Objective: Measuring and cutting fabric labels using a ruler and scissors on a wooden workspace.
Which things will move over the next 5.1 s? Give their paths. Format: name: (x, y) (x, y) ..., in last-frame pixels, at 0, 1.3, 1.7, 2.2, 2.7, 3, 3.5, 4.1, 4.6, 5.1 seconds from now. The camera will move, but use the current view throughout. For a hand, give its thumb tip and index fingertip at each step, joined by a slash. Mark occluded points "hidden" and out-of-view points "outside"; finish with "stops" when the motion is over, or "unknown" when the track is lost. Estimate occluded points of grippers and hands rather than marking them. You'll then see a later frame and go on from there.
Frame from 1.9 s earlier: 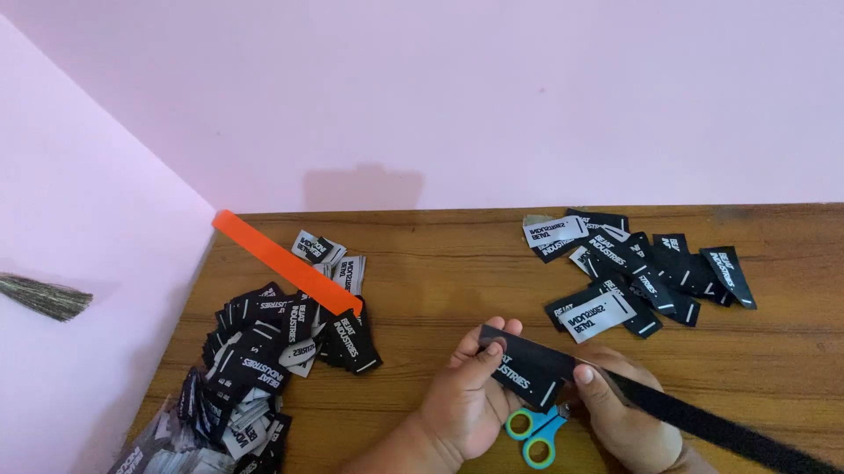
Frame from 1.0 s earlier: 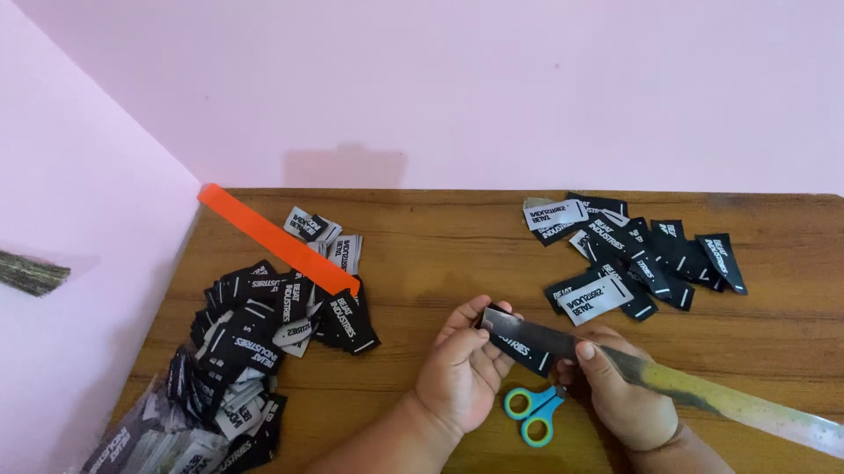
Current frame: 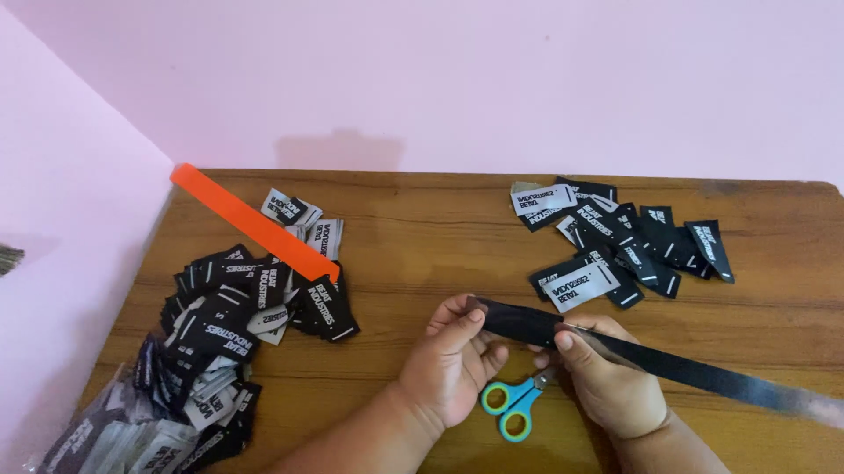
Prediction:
steel ruler: (651, 361) (667, 347) stops
black fabric label: (516, 327) (528, 339) stops
left hand: (483, 314)/(467, 308) (491, 325)/(488, 316) stops

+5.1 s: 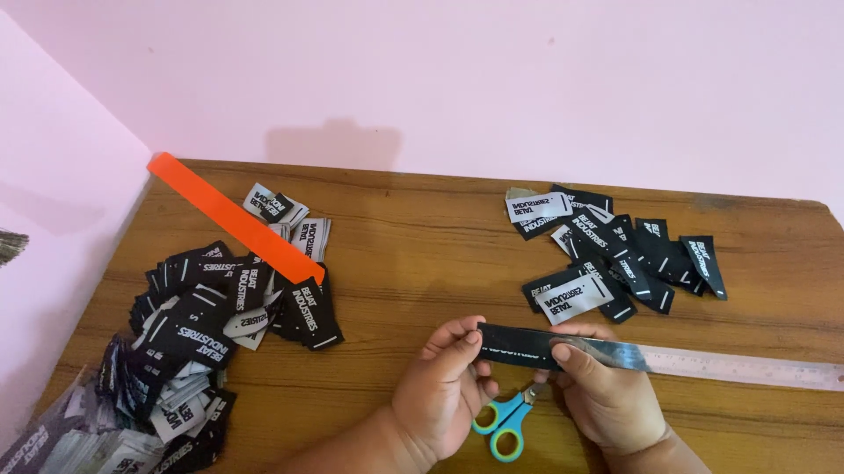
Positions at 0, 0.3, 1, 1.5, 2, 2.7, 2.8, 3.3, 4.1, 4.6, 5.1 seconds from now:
black fabric label: (517, 349) (517, 350) (531, 374) (526, 384) (514, 370) (502, 360) (500, 360) (506, 369) (509, 379) stops
left hand: (477, 336)/(474, 323) (477, 335)/(474, 322) (470, 344)/(485, 329) (506, 360)/(532, 368) (513, 367)/(512, 353) (490, 351)/(494, 332) (483, 344)/(496, 334) (487, 341)/(493, 338) stops
right hand: (559, 350)/(556, 332) (561, 350)/(558, 333) (579, 367)/(559, 348) (584, 358)/(568, 318) (586, 352)/(567, 325) (577, 346)/(569, 325) (579, 344)/(568, 325) (575, 350)/(568, 334) stops

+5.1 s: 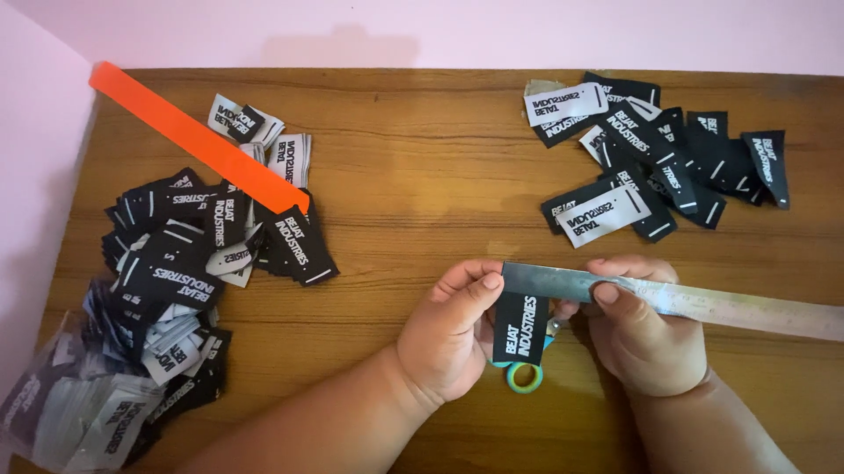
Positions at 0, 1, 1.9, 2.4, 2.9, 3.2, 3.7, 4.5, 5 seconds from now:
black fabric label: (521, 324) (522, 322) (492, 266) (526, 262) (542, 293) (539, 292) (535, 289) (542, 290) (542, 289)
left hand: (497, 279)/(499, 274) (496, 278)/(496, 276) (464, 253)/(454, 245) (474, 263)/(466, 261) (498, 283)/(487, 271) stops
right hand: (601, 287)/(599, 272) (604, 291)/(597, 270) (576, 307)/(555, 274) (582, 282)/(564, 252) (596, 284)/(582, 289) (592, 289)/(600, 277) (588, 296)/(594, 274) (601, 290)/(599, 278) (598, 291)/(601, 280)

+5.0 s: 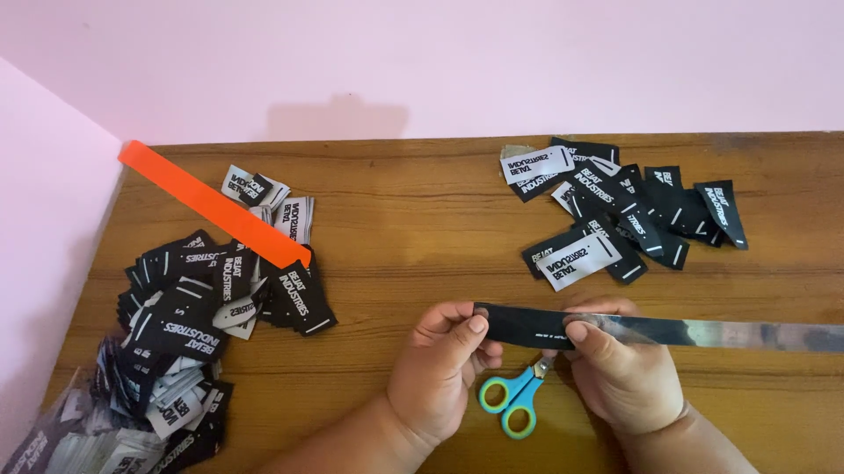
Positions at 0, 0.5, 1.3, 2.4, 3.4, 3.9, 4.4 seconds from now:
steel ruler: (661, 332) (661, 332) (658, 321) (678, 351) (662, 352) stops
black fabric label: (524, 330) (524, 331) (541, 347) (526, 327) (515, 356) stops
left hand: (480, 324)/(470, 313) (479, 323)/(470, 314) (439, 315)/(468, 305) (509, 348)/(497, 336) (504, 342)/(500, 337) (502, 346)/(488, 335) (498, 343)/(485, 338)
right hand: (572, 329)/(574, 320) (575, 327)/(576, 319) (568, 360)/(548, 327) (563, 356)/(558, 287) (563, 351)/(553, 308) (563, 345)/(550, 316) (565, 342)/(554, 314)

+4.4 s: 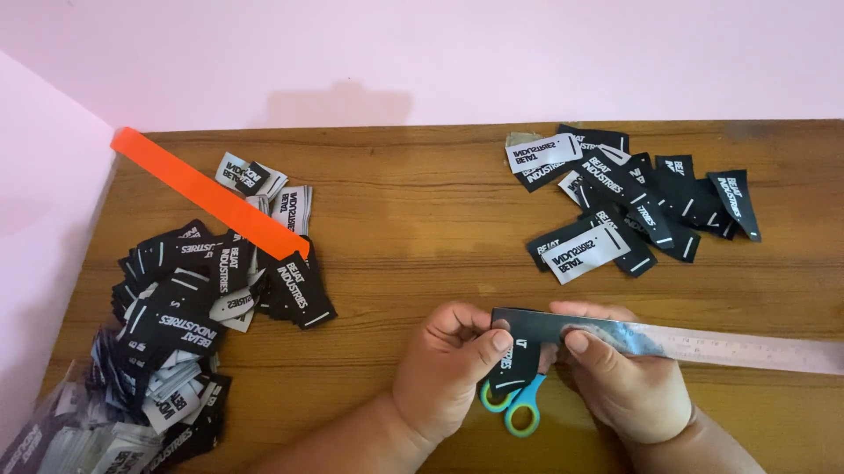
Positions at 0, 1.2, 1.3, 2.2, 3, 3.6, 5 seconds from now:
steel ruler: (678, 344) (634, 325) stops
black fabric label: (518, 353) (512, 333) (509, 332) (513, 342) (510, 373) (520, 373) (514, 382)
blue-handled scissors: (529, 388) (529, 388) (525, 381) (554, 348) (586, 328) (560, 320) (561, 324)
left hand: (503, 337)/(490, 332) (493, 329)/(487, 316) (492, 326)/(491, 306) (495, 321)/(490, 333) (509, 342)/(511, 348) (515, 343)/(518, 350) (515, 354)/(514, 364)
right hand: (573, 337)/(561, 308) (567, 344)/(526, 316) (550, 362)/(526, 331) (590, 313)/(584, 304) (611, 291)/(613, 295) (613, 293)/(607, 301) (538, 378)/(535, 325)

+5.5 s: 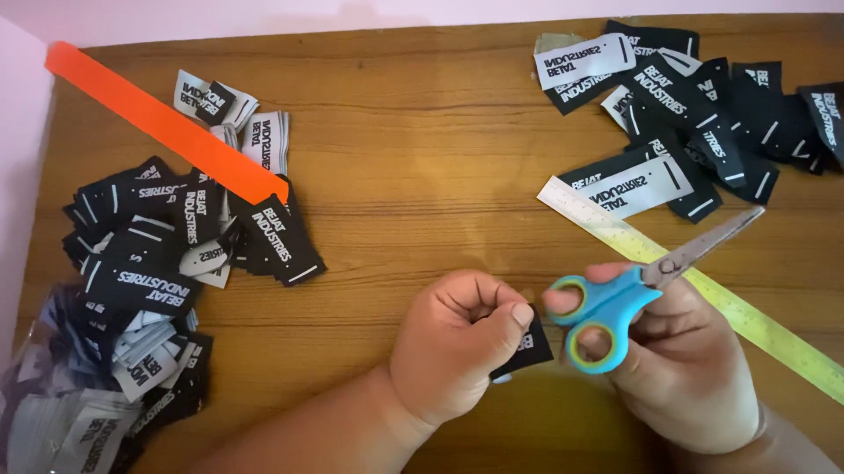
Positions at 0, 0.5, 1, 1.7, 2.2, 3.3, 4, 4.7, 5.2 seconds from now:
black fabric label: (525, 345) (513, 341) (513, 341) (510, 337) (510, 332) (492, 314) (483, 292) (480, 292) (482, 315)
blue-handled scissors: (638, 284) (545, 353) (546, 355) (540, 349) (536, 329) (561, 336) (560, 343) (585, 344) (607, 307)
left hand: (524, 310)/(518, 322) (508, 302)/(504, 318) (510, 302)/(505, 317) (506, 299)/(500, 315) (503, 296)/(500, 311) (475, 269)/(486, 267) (498, 292)/(471, 297) (510, 293)/(481, 288) (475, 271)/(472, 281)
right hand: (591, 344)/(591, 276) (542, 428)/(536, 360) (543, 429)/(532, 362) (534, 416)/(520, 355) (525, 375)/(523, 380) (576, 412)/(530, 338) (584, 417)/(538, 349) (613, 407)/(563, 365) (626, 377)/(570, 307)

